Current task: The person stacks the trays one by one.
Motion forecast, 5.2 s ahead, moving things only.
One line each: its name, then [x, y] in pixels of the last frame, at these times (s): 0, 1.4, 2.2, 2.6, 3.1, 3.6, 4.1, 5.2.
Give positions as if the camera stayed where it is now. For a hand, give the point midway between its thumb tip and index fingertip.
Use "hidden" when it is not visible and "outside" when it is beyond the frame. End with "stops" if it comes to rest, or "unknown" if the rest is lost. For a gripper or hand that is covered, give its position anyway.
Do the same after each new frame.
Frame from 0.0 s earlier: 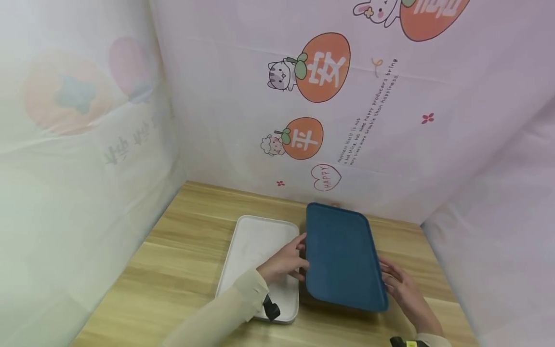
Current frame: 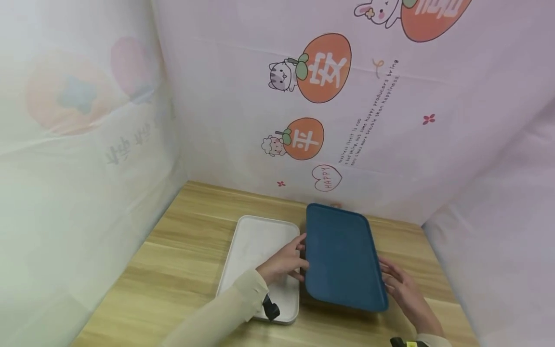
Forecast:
blue rectangular tray: [343, 255] [299, 250] [277, 253] [270, 257] [264, 264] stops
left hand: [313, 252] [270, 243] [251, 243] [245, 243] [240, 247] [236, 248] stops
right hand: [386, 267] [342, 253] [318, 256] [312, 259] [305, 265] [302, 267] stops

